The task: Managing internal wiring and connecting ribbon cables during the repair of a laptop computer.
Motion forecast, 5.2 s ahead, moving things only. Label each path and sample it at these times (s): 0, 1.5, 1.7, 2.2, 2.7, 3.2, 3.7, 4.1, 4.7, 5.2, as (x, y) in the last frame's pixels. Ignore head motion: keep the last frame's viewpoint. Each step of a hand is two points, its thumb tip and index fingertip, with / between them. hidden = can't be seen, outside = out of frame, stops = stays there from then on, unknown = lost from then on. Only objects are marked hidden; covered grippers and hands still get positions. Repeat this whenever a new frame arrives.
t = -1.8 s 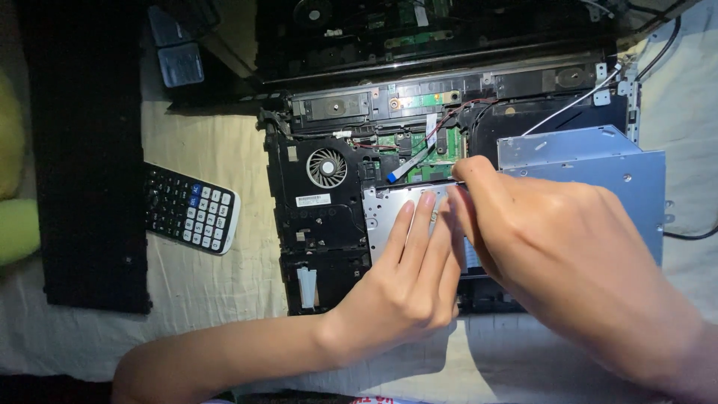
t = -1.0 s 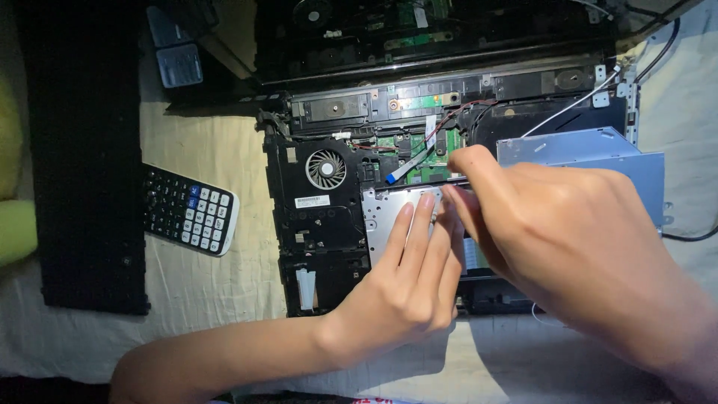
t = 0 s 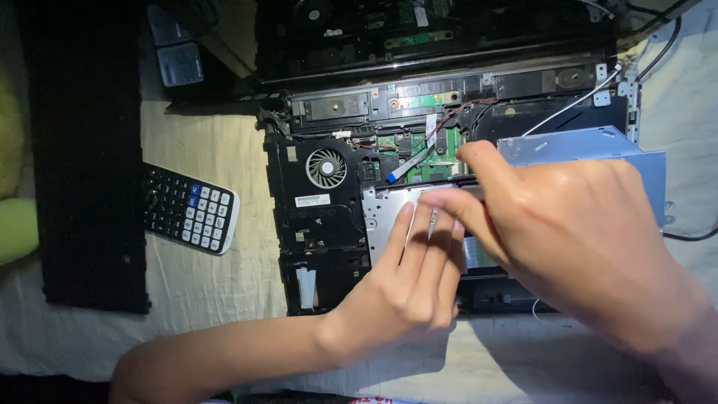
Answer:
small white screwdriver: hidden (565, 163) (516, 169) (465, 202) (453, 217) (460, 217) (441, 210) (381, 183) (374, 196) (370, 196)
left hand: (449, 275)/(455, 232) (460, 275)/(461, 217) (459, 275)/(463, 220) (458, 269)/(452, 229) (461, 270)/(451, 230) (460, 271)/(452, 234) (454, 293)/(452, 234) (431, 287)/(430, 274) (425, 286)/(450, 247) (427, 281)/(452, 248)
right hand: (434, 194)/(499, 188) (498, 177)/(512, 174) (498, 160)/(490, 151) (487, 185)/(503, 203) (502, 183)/(488, 203) (489, 174)/(495, 202) (465, 195)/(448, 208) (411, 183)/(390, 180) (415, 173)/(415, 191) (420, 178)/(409, 185)

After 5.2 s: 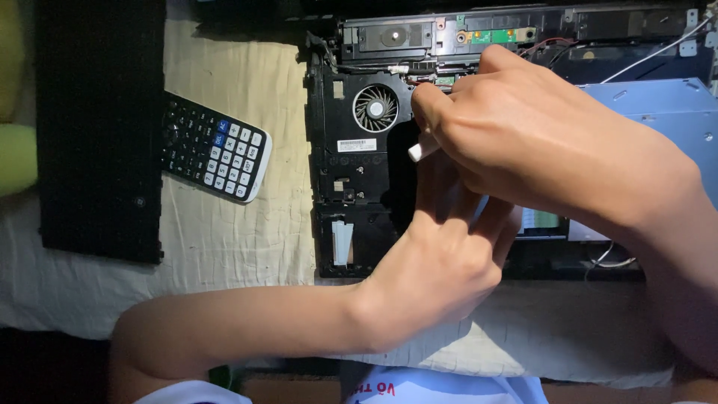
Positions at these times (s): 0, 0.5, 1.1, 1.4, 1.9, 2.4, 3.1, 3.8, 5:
small white screwdriver: (423, 148) (436, 134) (477, 109) (476, 115) (470, 114) (457, 113) hidden hidden hidden
left hand: (474, 246)/(506, 210) (478, 246)/(513, 196) (490, 235)/(517, 183) (493, 243)/(516, 176) (488, 248)/(521, 184) (478, 249)/(522, 200) (491, 249)/(521, 184) (493, 246)/(529, 190) (501, 234)/(528, 175)
right hand: (481, 130)/(471, 136) (462, 122)/(477, 127) (419, 130)/(464, 108) (422, 133)/(449, 132) (424, 136)/(449, 129) (408, 102)/(467, 123) (424, 111)/(436, 78) (453, 120)/(427, 110) (444, 144)/(432, 107)

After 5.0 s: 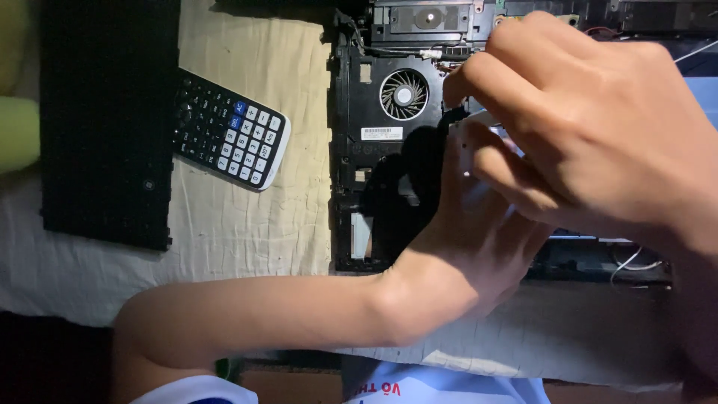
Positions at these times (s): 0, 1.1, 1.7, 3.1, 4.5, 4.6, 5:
small white screwdriver: hidden (554, 96) (493, 106) (465, 125) (465, 125) (469, 122) (467, 131)
left hand: (529, 231)/(563, 171) (526, 243)/(551, 180) (514, 254)/(548, 196) (522, 253)/(547, 205) (523, 241)/(549, 196) (525, 242)/(559, 196) (529, 230)/(556, 192)
right hand: (480, 133)/(470, 94) (478, 97)/(493, 72) (475, 127)/(487, 121) (512, 122)/(508, 132) (500, 125)/(495, 126) (494, 124)/(505, 127) (498, 130)/(501, 133)

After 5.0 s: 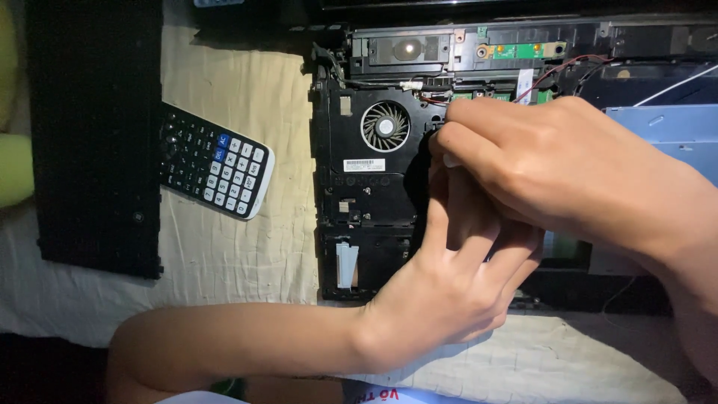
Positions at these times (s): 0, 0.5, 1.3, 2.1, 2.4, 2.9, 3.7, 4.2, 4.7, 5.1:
small white screwdriver: (451, 159) (486, 149) (546, 132) (535, 149) (535, 156) (530, 154) hidden hidden hidden hidden
left hand: (512, 265)/(541, 225) (542, 261)/(532, 226) (513, 291)/(525, 222) (432, 145)/(441, 148) (441, 146)/(437, 156) (419, 137)/(433, 141) (422, 122)/(425, 141) (394, 17)/(413, 29) (394, 30)/(401, 34) (394, 28)/(398, 24)
right hand: (483, 158)/(485, 163) (476, 153)/(485, 161) (489, 174)/(576, 157) (520, 183)/(563, 166) (525, 188)/(586, 169) (533, 173)/(577, 157) (566, 198)/(537, 230) (518, 206)/(531, 194) (517, 201)/(547, 183) (517, 196)/(566, 178)

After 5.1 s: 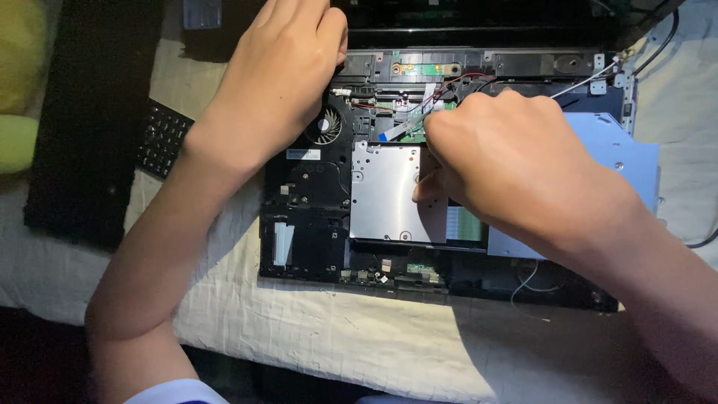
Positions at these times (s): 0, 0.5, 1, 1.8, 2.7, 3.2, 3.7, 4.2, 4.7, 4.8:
silver optical disc drive: (503, 192) (503, 192) (503, 192) (503, 192) (503, 192) (496, 182) (606, 184) (542, 179) stops
small white screwdriver: hidden hidden hidden (527, 76) (623, 87) (653, 182) outside outside outside outside
left hand: (332, 47)/(331, 43) (326, 43)/(315, 41) (376, 189)/(387, 174) (376, 225)/(388, 198) (384, 265)/(398, 164) (384, 244)/(367, 151) (521, 277)/(473, 172) (443, 177)/(373, 88) (406, 158)/(417, 118) (411, 166)/(423, 137)
right hand: (430, 184)/(468, 170) (428, 185)/(467, 174) (421, 186)/(472, 171) (464, 113)/(501, 96) (551, 95)/(602, 90) (600, 172)/(630, 122) outside outside/(700, 104) outside outside

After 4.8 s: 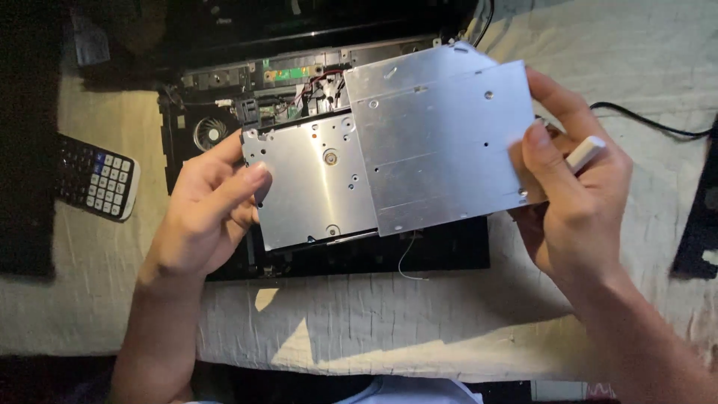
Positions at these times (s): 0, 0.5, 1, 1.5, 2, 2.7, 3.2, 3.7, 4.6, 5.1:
silver optical disc drive: (389, 164) (389, 176) (388, 186) (386, 198) (389, 206) (397, 193) stops
small white screwdriver: (583, 155) (556, 158) (538, 168) (537, 169) (544, 189) (416, 31) (446, 21) (471, 13) (480, 58) hidden
left hand: (264, 170)/(285, 142) (273, 180)/(301, 134) (267, 172)/(270, 167) (276, 184)/(283, 184) (267, 184)/(229, 204) (273, 142)/(226, 163) (215, 93)/(214, 83) (202, 75)/(193, 83) (186, 71)/(206, 97) (219, 55)/(217, 110)
right hand: (532, 127)/(523, 79) (507, 145)/(507, 88) (504, 174)/(509, 91) (478, 164)/(492, 131) (506, 191)/(509, 117) (386, 33)/(391, 48) outside/(544, 24) (473, 3)/(480, 26) (469, 49)/(469, 53) unknown

